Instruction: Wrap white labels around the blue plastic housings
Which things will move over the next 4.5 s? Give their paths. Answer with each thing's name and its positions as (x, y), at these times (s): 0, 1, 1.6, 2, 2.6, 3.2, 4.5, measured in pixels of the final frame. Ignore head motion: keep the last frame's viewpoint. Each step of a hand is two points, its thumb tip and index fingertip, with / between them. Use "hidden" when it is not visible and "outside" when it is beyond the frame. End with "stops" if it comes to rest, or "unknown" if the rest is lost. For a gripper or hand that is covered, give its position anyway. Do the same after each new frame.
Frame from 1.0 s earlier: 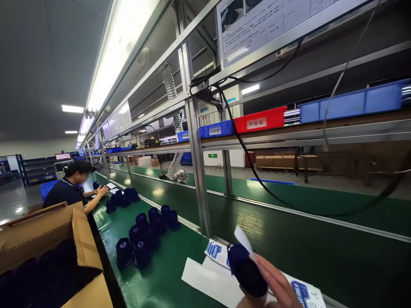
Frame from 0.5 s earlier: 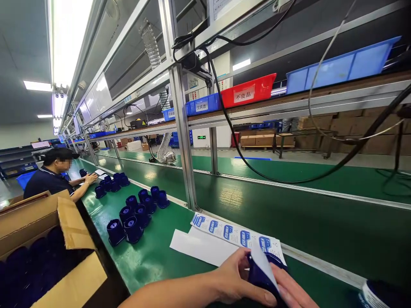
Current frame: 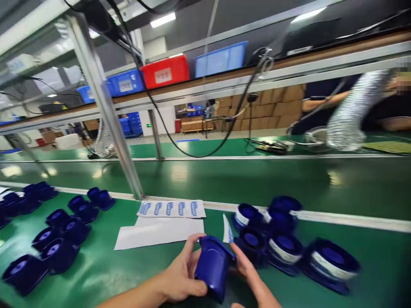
blue plastic housing: (213, 267) (225, 281) (201, 249) (199, 254) (201, 257) stops
white and blue label: hidden (224, 222) (228, 267) (222, 260) (220, 264) stops
left hand: (211, 299)/(207, 237) (226, 307)/(227, 260) (207, 271)/(197, 231) (202, 273)/(200, 232) (204, 277)/(204, 235) stops

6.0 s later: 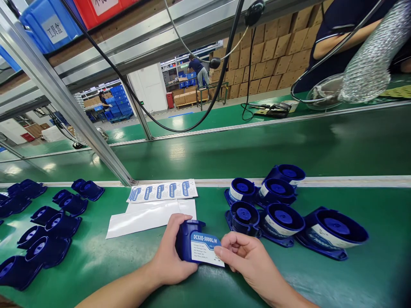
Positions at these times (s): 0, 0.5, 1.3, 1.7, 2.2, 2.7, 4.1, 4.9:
blue plastic housing: (191, 241) (191, 241) (190, 241) (192, 239) (192, 239) (206, 256) (195, 234) (198, 256)
white and blue label: (207, 249) (207, 249) (207, 249) (204, 248) (202, 245) (215, 265) (199, 229) (203, 258)
left hand: (192, 260)/(192, 219) (192, 261)/(193, 220) (192, 260)/(193, 220) (200, 256)/(192, 222) (203, 260)/(189, 221) (207, 269)/(211, 243) (195, 250)/(181, 214) (197, 269)/(195, 242)
right hand: (211, 244)/(223, 256) (211, 245)/(223, 257) (210, 244)/(222, 256) (210, 245)/(218, 256) (210, 240)/(214, 240) (205, 261)/(201, 229) (205, 259)/(204, 230) (202, 271)/(204, 244)

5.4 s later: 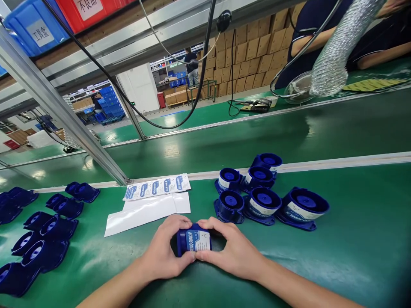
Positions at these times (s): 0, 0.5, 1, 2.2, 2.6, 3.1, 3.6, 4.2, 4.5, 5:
blue plastic housing: (193, 242) (195, 245) (193, 253) (199, 255) (198, 257) (200, 251) (202, 259) (209, 247) (205, 242) (199, 252)
white and blue label: (198, 241) (200, 245) (198, 259) (203, 261) (203, 264) (206, 255) (207, 270) (214, 251) (207, 250) (203, 263)
left hand: (195, 255)/(193, 229) (199, 257)/(196, 231) (196, 240)/(195, 239) (193, 241)/(198, 243) (194, 241)/(197, 230) (192, 247)/(197, 224) (195, 249)/(198, 222) (186, 261)/(191, 214) (193, 247)/(195, 214) (191, 255)/(189, 240)
right hand: (196, 256)/(197, 230) (197, 254)/(198, 236) (198, 250)/(199, 242) (196, 262)/(203, 247) (194, 248)/(201, 248) (190, 262)/(199, 251) (201, 256)/(202, 249) (209, 232)/(194, 237) (216, 235)/(195, 227) (213, 258)/(190, 238)

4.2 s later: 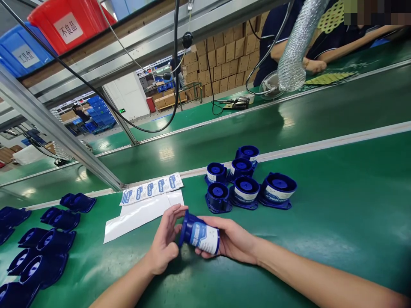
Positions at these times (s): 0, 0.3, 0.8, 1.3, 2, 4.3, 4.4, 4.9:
blue plastic housing: (200, 234) (196, 231) (192, 241) (189, 238) (192, 225) hidden hidden hidden
white and blue label: (204, 237) (199, 237) (195, 249) (187, 247) (193, 229) hidden hidden hidden
left hand: (179, 249)/(182, 208) (186, 237)/(187, 208) (184, 244)/(182, 232) (190, 234)/(180, 227) (206, 255)/(167, 205) (151, 202)/(147, 191) (150, 201)/(147, 191) (152, 198)/(149, 197)
right hand: (199, 220)/(187, 229) (204, 222)/(187, 219) (202, 242)/(183, 229) (192, 239)/(181, 225) (198, 217)/(188, 213) unknown

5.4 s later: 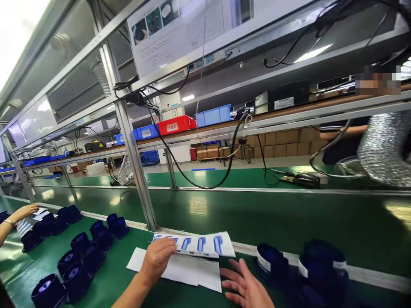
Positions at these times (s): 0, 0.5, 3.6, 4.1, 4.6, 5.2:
strip of printed labels: (194, 244) (195, 258) hidden hidden outside (185, 307)
left hand: (171, 250)/(178, 251) (182, 262)/(187, 247) unknown
right hand: (240, 258)/(227, 263) (223, 264)/(217, 261) unknown

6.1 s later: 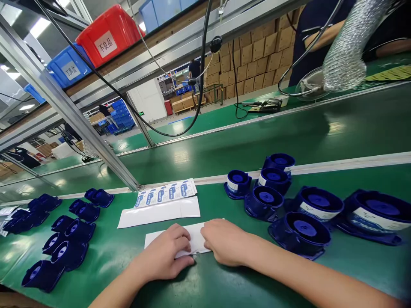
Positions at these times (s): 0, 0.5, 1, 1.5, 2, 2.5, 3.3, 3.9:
strip of printed labels: (185, 238) (188, 236) (190, 236) (189, 236) (204, 228) stops
left hand: (189, 259)/(190, 256) (187, 245)/(186, 255) (179, 244)/(179, 252) (168, 249)/(169, 247) (175, 238)/(176, 246) (161, 239)/(161, 245) (165, 232)/(165, 239) (172, 237)/(170, 241)
right hand: (211, 246)/(212, 249) (215, 246)/(217, 246) (214, 247)/(216, 244) (217, 244)/(220, 247) (197, 244)/(197, 239) (194, 238)/(195, 238) (194, 233)/(196, 234) (195, 231)/(197, 233)

